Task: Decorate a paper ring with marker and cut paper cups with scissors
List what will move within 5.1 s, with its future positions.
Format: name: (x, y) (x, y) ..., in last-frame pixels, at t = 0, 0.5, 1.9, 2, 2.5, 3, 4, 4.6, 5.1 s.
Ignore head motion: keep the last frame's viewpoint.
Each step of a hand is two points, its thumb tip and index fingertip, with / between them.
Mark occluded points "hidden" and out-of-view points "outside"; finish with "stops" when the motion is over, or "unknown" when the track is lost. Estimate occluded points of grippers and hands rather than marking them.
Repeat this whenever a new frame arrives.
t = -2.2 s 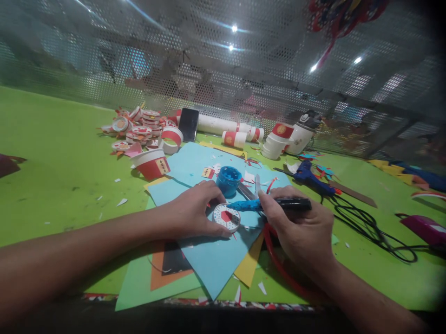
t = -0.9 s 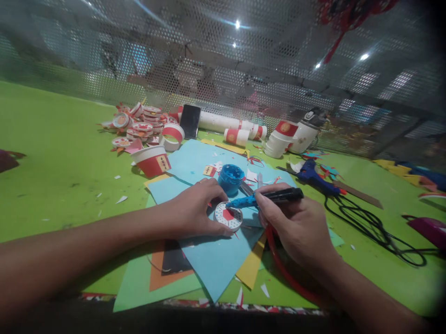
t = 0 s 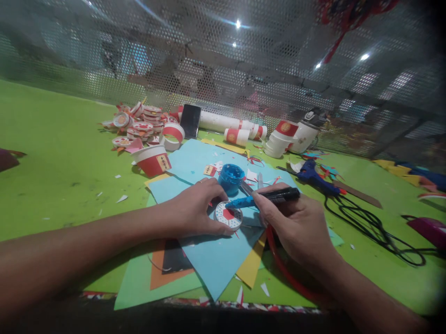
right hand: (255, 196)/(255, 204) (262, 194)/(263, 197) (257, 194)/(259, 200) (257, 192)/(260, 198) (256, 189)/(262, 198) (264, 186)/(269, 193) (261, 188)/(266, 197) (258, 190)/(263, 199) (256, 192)/(263, 201)

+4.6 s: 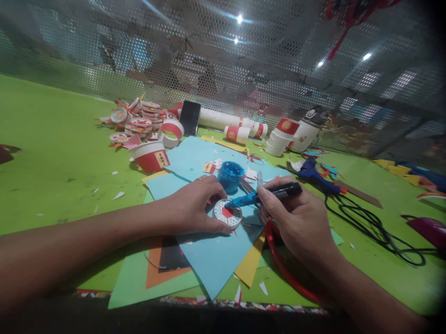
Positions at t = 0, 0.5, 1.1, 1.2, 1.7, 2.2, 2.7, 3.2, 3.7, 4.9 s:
black marker with blue-painted tip: (265, 196) (263, 195) (275, 193) (269, 195) (264, 197) (264, 196) (280, 190) (295, 178) (303, 173) (284, 159)
left hand: (234, 232)/(226, 204) (233, 232)/(225, 204) (233, 233)/(224, 205) (234, 234)/(223, 206) (233, 233)/(224, 205) (233, 233)/(224, 204) (232, 232)/(223, 205) (233, 234)/(225, 205) (232, 234)/(223, 201) (202, 151)/(192, 167)
right hand: (258, 188)/(263, 197) (255, 190)/(262, 199) (268, 183)/(274, 193) (261, 187)/(269, 197) (258, 190)/(263, 198) (256, 188)/(266, 202) (278, 178)/(282, 191) (292, 169)/(295, 177) (300, 164)/(304, 172) (285, 147)/(281, 154)

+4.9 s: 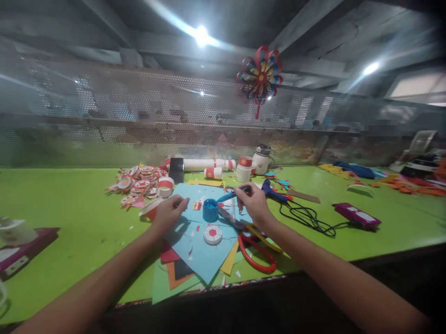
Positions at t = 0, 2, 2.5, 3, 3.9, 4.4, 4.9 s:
black marker with blue-painted tip: (232, 195) (221, 198) (221, 198) (221, 198) (231, 171) (234, 173) (237, 174)
small blue paint jar: (210, 210) (210, 210) (210, 210) (210, 210) (221, 179) (227, 180) (232, 181)
right hand: (234, 186)/(234, 190) (232, 204)/(234, 192) (231, 207)/(230, 196) (227, 204)/(227, 199) (223, 174)/(225, 170) unknown

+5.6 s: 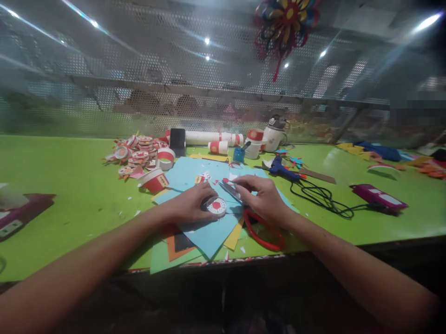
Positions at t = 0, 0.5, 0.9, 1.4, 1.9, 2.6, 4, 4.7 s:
white paper ring disc with red center: (216, 206) (216, 193) (219, 190) (219, 191) (216, 186) (185, 150) (218, 172) (218, 174)
left hand: (219, 217)/(218, 202) (216, 204)/(219, 185) (219, 202)/(223, 177) (219, 205)/(224, 177) (216, 198)/(221, 177) (197, 155)/(187, 144) (219, 181)/(218, 162) (225, 186)/(218, 166)
right hand: (236, 186)/(230, 184) (227, 187)/(223, 193) (227, 184)/(228, 196) (228, 184)/(228, 196) (246, 169)/(244, 184) (335, 262)/(337, 243) (223, 167)/(218, 166) (225, 173)/(219, 171)

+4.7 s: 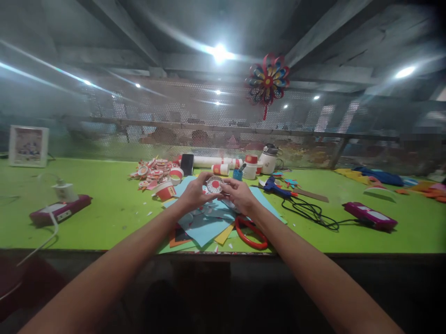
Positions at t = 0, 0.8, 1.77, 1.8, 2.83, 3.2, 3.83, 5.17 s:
white paper ring disc with red center: (215, 185) (216, 188) (217, 186) (217, 186) (216, 182) (217, 185) (213, 184) (203, 180)
left hand: (219, 194)/(215, 178) (222, 195)/(218, 181) (220, 192)/(219, 180) (220, 193)/(220, 180) (215, 185)/(219, 177) (215, 185)/(219, 177) (213, 184)/(215, 182) (202, 174)/(205, 176)
right hand: (220, 183)/(216, 182) (220, 182)/(216, 180) (223, 181)/(219, 182) (223, 182)/(219, 182) (212, 192)/(213, 192) stops

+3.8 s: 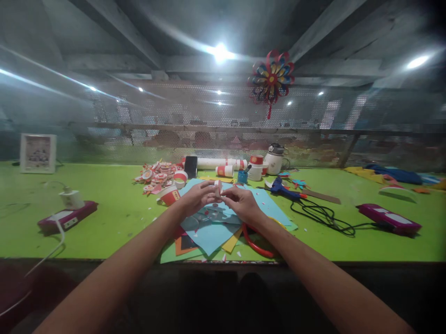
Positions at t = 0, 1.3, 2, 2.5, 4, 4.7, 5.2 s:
white paper ring disc with red center: (218, 188) (208, 183) (210, 188) (214, 185) (213, 184) (204, 178) (204, 176)
left hand: (219, 188)/(221, 185) (207, 177)/(210, 180) (207, 181)/(211, 183) (213, 185)/(216, 176) (219, 192)/(218, 175) (211, 180)/(204, 172) (210, 177)/(206, 174)

